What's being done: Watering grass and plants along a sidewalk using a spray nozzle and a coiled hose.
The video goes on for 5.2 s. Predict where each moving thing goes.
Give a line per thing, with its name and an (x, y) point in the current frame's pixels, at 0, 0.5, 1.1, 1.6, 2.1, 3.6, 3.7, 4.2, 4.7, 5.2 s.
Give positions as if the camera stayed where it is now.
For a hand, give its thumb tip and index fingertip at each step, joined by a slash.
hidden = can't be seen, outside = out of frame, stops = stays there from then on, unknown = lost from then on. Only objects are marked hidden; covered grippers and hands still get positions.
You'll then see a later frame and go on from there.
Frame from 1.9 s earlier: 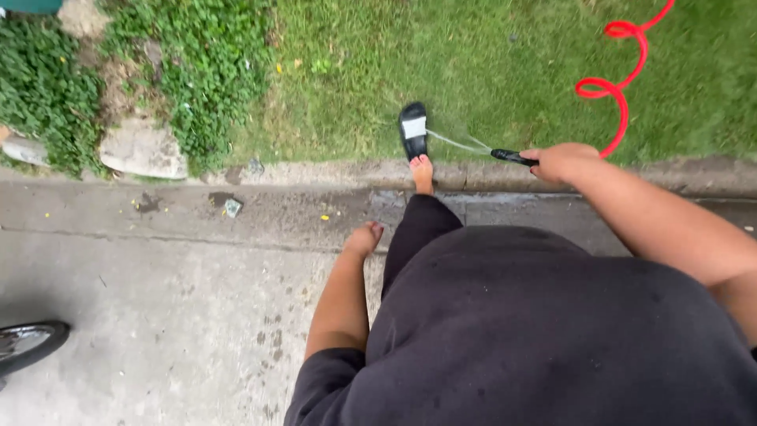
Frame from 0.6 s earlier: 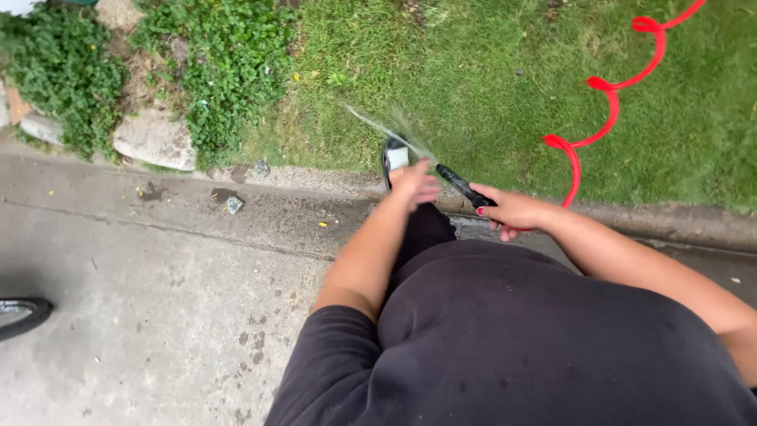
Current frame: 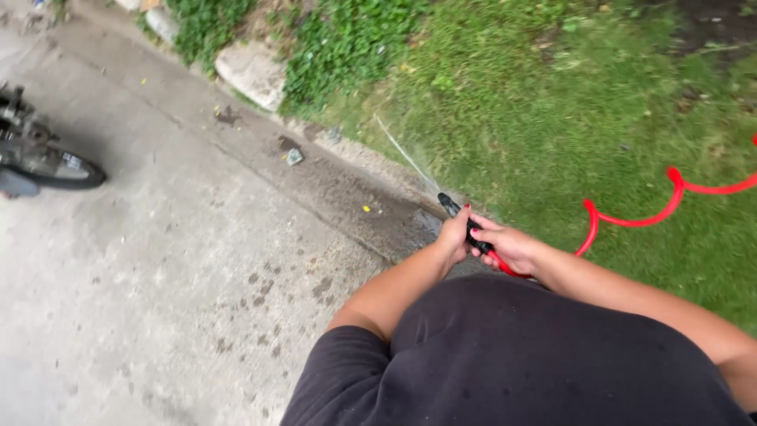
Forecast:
black spray nozzle: (465, 224) (418, 215) (425, 211) (446, 191) (438, 204) (441, 209) (442, 209) (456, 211) (442, 211) (440, 211)
red coiled hose: (645, 221) (544, 216) (541, 218) (564, 204) (560, 204) (562, 211) (562, 210) (583, 211) (584, 200) (582, 200)
left hand: (467, 205)/(475, 218) (430, 209)/(429, 217) (431, 205)/(429, 211) (455, 186)/(451, 191) (444, 199)/(437, 201) (448, 209)/(420, 196) (450, 209)/(421, 195) (415, 172)/(420, 170) (393, 145)/(395, 141) (392, 151)/(393, 151)
right hand: (471, 233)/(469, 215) (420, 232)/(419, 211) (432, 223)/(422, 208) (454, 205)/(444, 188) (446, 218)/(437, 198) (447, 222)/(439, 210) (448, 221)/(441, 210) (463, 224)/(463, 205) (459, 230)/(450, 204) (457, 230)/(449, 205)

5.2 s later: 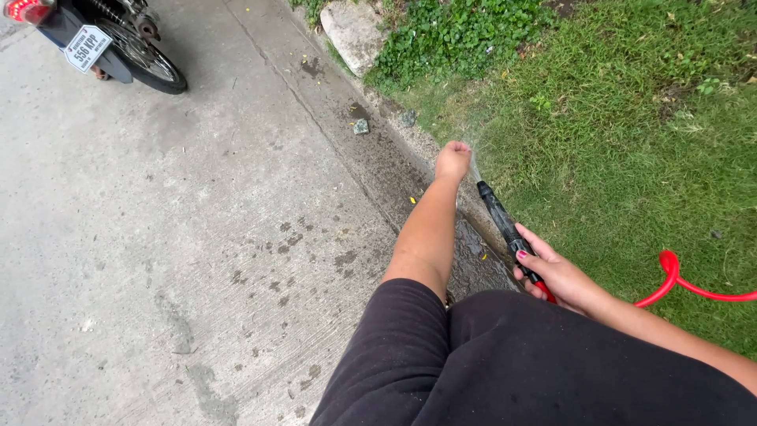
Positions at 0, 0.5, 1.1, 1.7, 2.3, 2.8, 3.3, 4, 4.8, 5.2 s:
black spray nozzle: (507, 230) (508, 228) (516, 229) (529, 229) (551, 216) (579, 200) (564, 199) (522, 201) (496, 207) (497, 209)
red coiled hose: (672, 272) (667, 273) (673, 284) (698, 300) (705, 297) (727, 279) (717, 287) (661, 265) (623, 282) (618, 279)
left hand: (470, 154)/(471, 154) (477, 155)/(479, 155) (489, 161)/(491, 161) (507, 167)/(504, 162) (510, 177)/(502, 166) (541, 187)/(552, 204) (577, 207)/(574, 231) (531, 209)/(532, 233) (505, 212)/(510, 238) (508, 208)/(512, 234)
right hand: (520, 255)/(517, 227) (519, 251)/(518, 226) (525, 252)/(528, 227) (529, 253)/(536, 229) (549, 242)/(561, 218) (583, 226)/(593, 201) (564, 233)/(575, 207) (521, 230)/(532, 210) (496, 236)/(508, 217) (495, 236)/(509, 216)

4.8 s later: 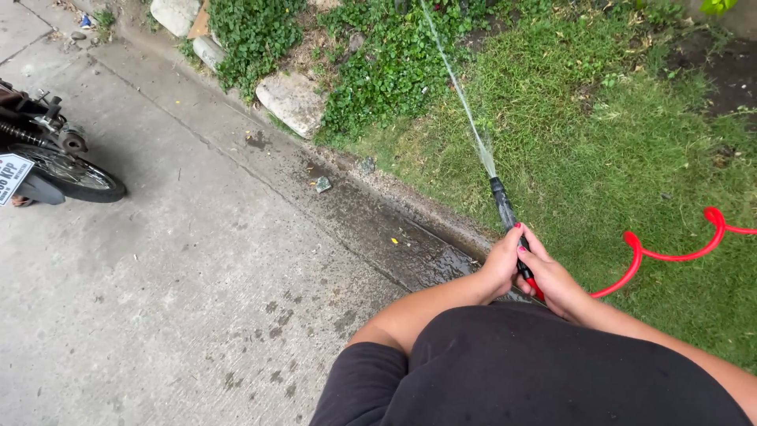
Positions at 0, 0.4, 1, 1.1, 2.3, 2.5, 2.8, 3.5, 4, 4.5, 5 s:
black spray nozzle: (510, 222) (511, 224) (514, 192) (515, 189) (500, 197) (493, 195) (487, 193) (488, 197) (501, 198) stops
red coiled hose: (658, 257) (653, 256) (659, 225) (661, 226) (631, 235) (615, 260) (582, 271) (581, 278) (593, 282) (629, 268) (645, 238)
left hand: (522, 224)/(532, 247) (523, 219)/(533, 243) (528, 207)/(538, 227) (528, 206)/(538, 227) (513, 211)/(521, 230) (507, 209)/(515, 227) (502, 209)/(512, 233) (504, 215)/(514, 239) (515, 218)/(522, 240) stops
right hand: (521, 249)/(522, 228) (521, 249)/(523, 228) (530, 245)/(530, 209) (531, 245)/(531, 208) (513, 243)/(517, 207) (505, 240)/(509, 202) (501, 239)/(504, 201) (503, 244)/(506, 205) (513, 247)/(517, 209) stops

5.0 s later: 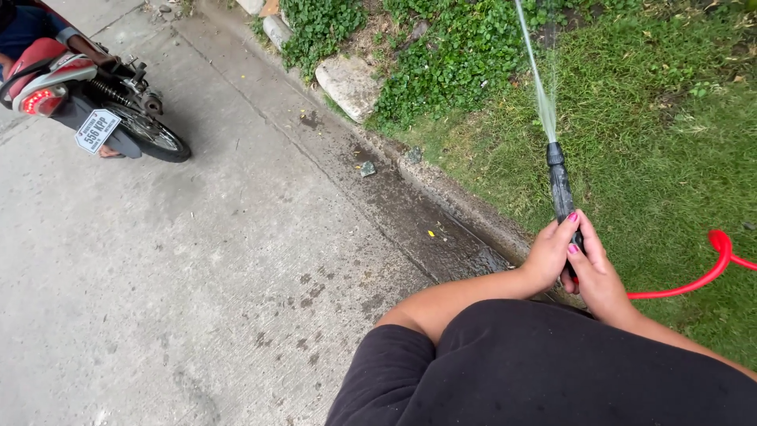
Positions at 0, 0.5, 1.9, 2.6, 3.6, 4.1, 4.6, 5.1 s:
black spray nozzle: (563, 200) (581, 201) outside outside outside outside outside outside
red coiled hose: (721, 257) (732, 258) outside outside outside outside outside outside
left hand: (579, 216)/(580, 240) (597, 219)/(594, 245) outside outside outside/(742, 399) outside/(738, 389) outside/(745, 389) outside
right hand: (570, 249)/(578, 211) (584, 252)/(597, 216) outside outside outside outside outside outside

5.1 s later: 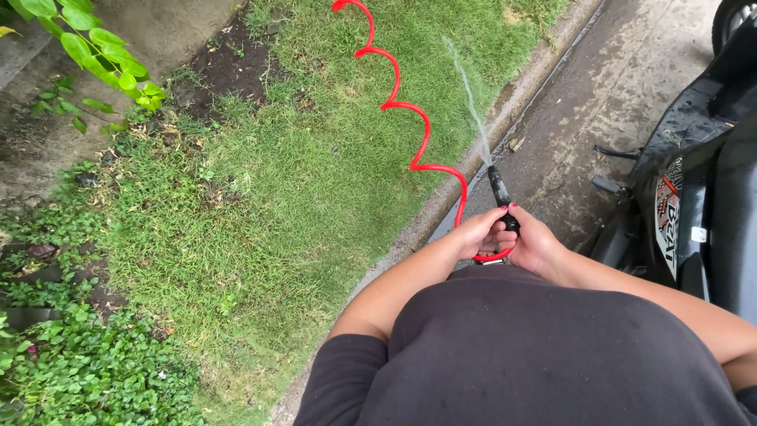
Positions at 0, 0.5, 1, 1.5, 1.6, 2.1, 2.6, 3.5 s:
black spray nozzle: (503, 198) (498, 194) (492, 195) (490, 199) (491, 200) (467, 181) (440, 176) (444, 161)
red coiled hose: (394, 105) (394, 104) (396, 107) (400, 110) (402, 113) (394, 111) (383, 125) (404, 118)
left hand: (508, 205)/(506, 223) (500, 200)/(503, 217) (501, 201)/(499, 222) (498, 208)/(497, 227) (497, 209)/(497, 228) (469, 193)/(475, 204) (442, 199)/(448, 201) (444, 219)/(447, 205)
right hand: (508, 202)/(502, 216) (505, 202)/(495, 215) (499, 205)/(494, 204) (500, 212)/(500, 203) (505, 210)/(503, 203) (480, 196)/(476, 191) (446, 194)/(444, 193) (449, 178)/(449, 172)

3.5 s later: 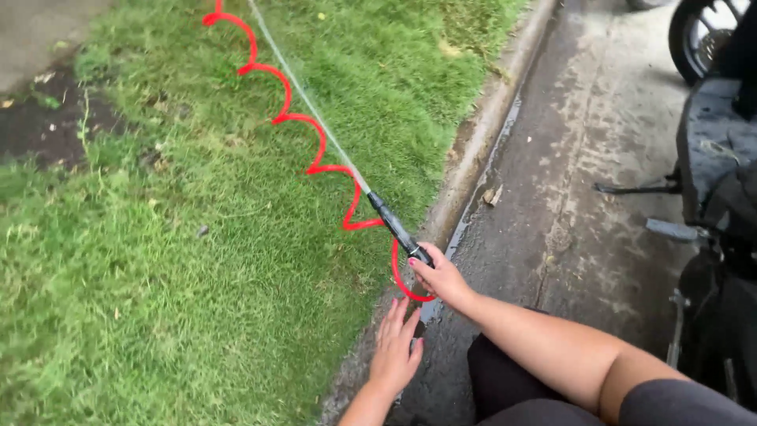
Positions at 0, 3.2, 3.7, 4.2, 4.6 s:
black spray nozzle: (399, 231) (411, 232) (412, 226) (418, 221) (422, 221)
red coiled hose: (315, 166) (300, 153) (300, 159) (311, 156) (331, 153)
right hand: (412, 261)/(411, 249) (419, 241)/(421, 248) (417, 238)/(413, 245) (423, 237)/(427, 244) (427, 238)/(430, 244)

